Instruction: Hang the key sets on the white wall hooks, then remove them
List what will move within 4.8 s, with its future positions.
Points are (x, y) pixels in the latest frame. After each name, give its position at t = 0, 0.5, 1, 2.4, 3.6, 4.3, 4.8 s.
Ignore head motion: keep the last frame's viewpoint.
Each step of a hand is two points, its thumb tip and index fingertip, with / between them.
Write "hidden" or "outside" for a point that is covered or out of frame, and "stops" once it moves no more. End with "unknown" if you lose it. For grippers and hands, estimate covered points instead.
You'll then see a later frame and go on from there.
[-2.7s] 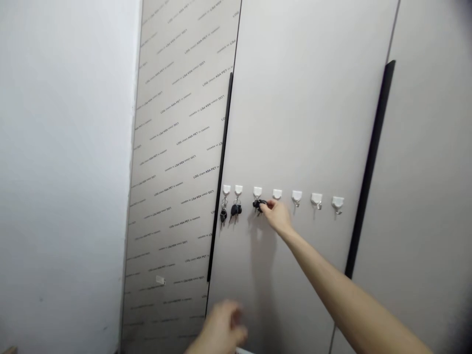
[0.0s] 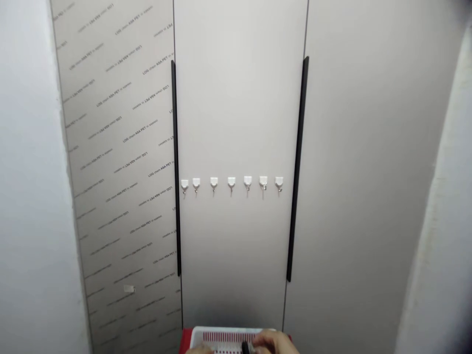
lanyard key set with neon green fob and bow: hidden outside outside outside outside (301, 299) (298, 289)

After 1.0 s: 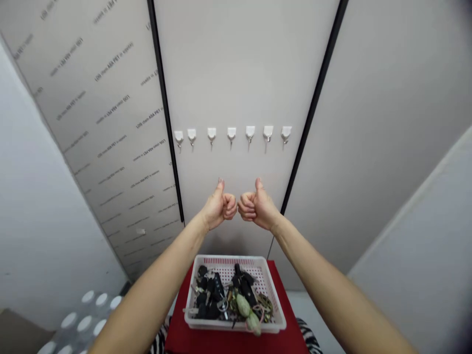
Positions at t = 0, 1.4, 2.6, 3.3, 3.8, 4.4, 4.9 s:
lanyard key set with neon green fob and bow: (246, 309) (248, 292) (277, 277) (281, 236) (281, 228) (286, 226) (274, 220)
left hand: (221, 182)/(228, 210) (239, 301)/(247, 301) (252, 272)/(242, 259) (268, 252)/(260, 231) (279, 198)/(280, 197) (262, 203)/(264, 202) (273, 232)/(265, 217)
right hand: (257, 181)/(254, 208) (261, 306)/(251, 302) (269, 267)/(269, 273) (284, 219)/(285, 226) (287, 222)/(286, 225) (289, 207)/(293, 219) (282, 203)/(283, 202)

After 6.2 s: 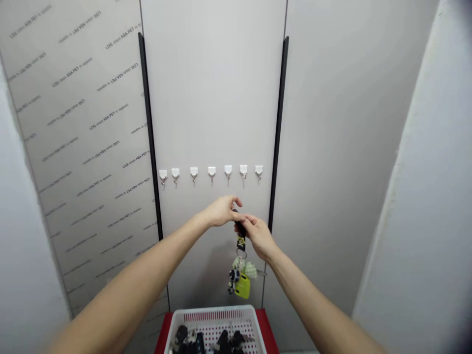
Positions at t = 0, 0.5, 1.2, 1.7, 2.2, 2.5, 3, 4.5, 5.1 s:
lanyard key set with neon green fob and bow: (240, 270) (269, 237) (261, 227) (254, 226) stops
black fob with leather strap: (200, 343) (200, 343) (200, 343) (200, 343) (200, 343) (200, 343) (200, 343) (232, 269) (242, 208)
left hand: (243, 220)/(242, 211) (261, 191)/(259, 190) (259, 189)/(256, 185) (223, 286)/(226, 281) outside/(217, 342) (212, 353)/(218, 344) (190, 340)/(197, 330) (230, 271)/(233, 265) (240, 210)/(241, 210)
right hand: (239, 218)/(234, 223) (267, 190)/(269, 194) (263, 185)/(264, 190) (250, 265)/(247, 264) (231, 347)/(223, 340) (231, 322)/(229, 330) (240, 313)/(238, 320) (230, 236)/(230, 237) (241, 183)/(243, 187)

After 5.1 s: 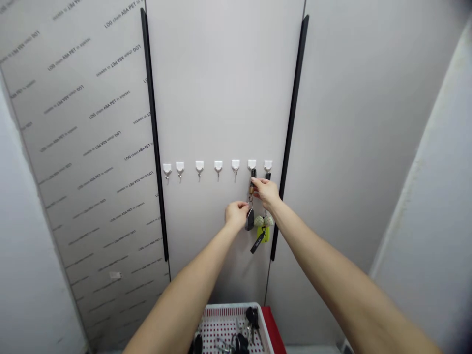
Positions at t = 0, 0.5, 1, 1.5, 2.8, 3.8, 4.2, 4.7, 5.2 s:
carabiner key bunch with black and silver keys: hidden hidden (234, 353) (231, 350) (232, 274) (235, 197) stops
left hand: (248, 206)/(249, 207) (242, 222)/(244, 219) (213, 347)/(219, 342) (213, 350)/(219, 337) (227, 274)/(230, 273) (230, 210)/(231, 201) (213, 269)/(218, 259) outside outside
right hand: (251, 178)/(253, 183) (252, 194)/(252, 193) (241, 352)/(234, 349) (234, 343)/(232, 340) (231, 255)/(229, 261) (234, 185)/(231, 188) (232, 234)/(228, 226) outside outside

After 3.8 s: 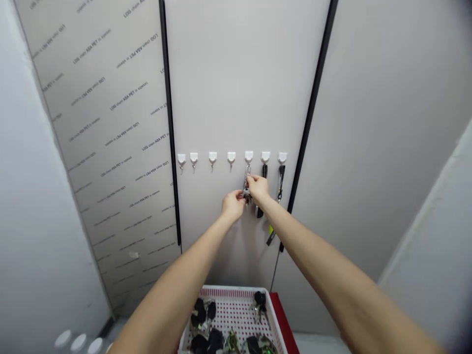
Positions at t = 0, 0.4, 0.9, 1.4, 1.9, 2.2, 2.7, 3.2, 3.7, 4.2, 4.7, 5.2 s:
metal clip key set with dark blue key heads: hidden (214, 344) (214, 344) (214, 344) (214, 344) (214, 344) (214, 338) (219, 324) (229, 298) (229, 294) (224, 300) (231, 283)
small ring of black-headed keys: hidden hidden hidden (212, 328) (217, 308) (212, 310) hidden hidden hidden hidden (207, 312) (207, 312)
left hand: (243, 200)/(243, 192) (225, 254)/(229, 245) (207, 353)/(213, 345) (211, 330)/(218, 328) (218, 296)/(221, 291) (211, 301)/(217, 297) (203, 324)/(214, 322) (221, 338)/(225, 315) (225, 313)/(222, 299) (224, 303)/(221, 290) (218, 288)/(219, 273) (231, 261)/(233, 249)
right hand: (247, 177)/(243, 180) (244, 223)/(240, 216) outside/(215, 342) (226, 346)/(219, 344) (231, 315)/(222, 307) (228, 342)/(226, 338) (227, 346)/(226, 334) (227, 319)/(230, 330) (237, 285)/(236, 295) (239, 289)/(238, 297) (238, 300)/(236, 307) (232, 270)/(224, 275)

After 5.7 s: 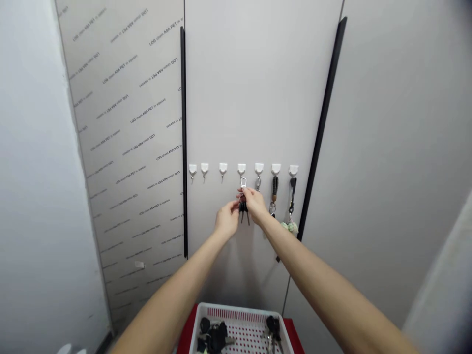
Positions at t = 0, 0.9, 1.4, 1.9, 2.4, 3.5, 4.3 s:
small bunch of black-headed keys: (273, 328) (273, 328) (269, 326) (248, 340) (244, 349) (230, 276) (219, 186)
left hand: (237, 211)/(241, 202) (231, 262)/(234, 253) (217, 310)/(223, 304) (206, 334)/(214, 337) (208, 306)/(212, 302) (229, 279)/(228, 272) (219, 187)/(216, 186)
right hand: (243, 188)/(238, 192) (250, 267)/(244, 261) (279, 325)/(270, 327) (257, 336)/(245, 339) (249, 349)/(239, 348) (233, 264)/(232, 271) (224, 177)/(221, 179)

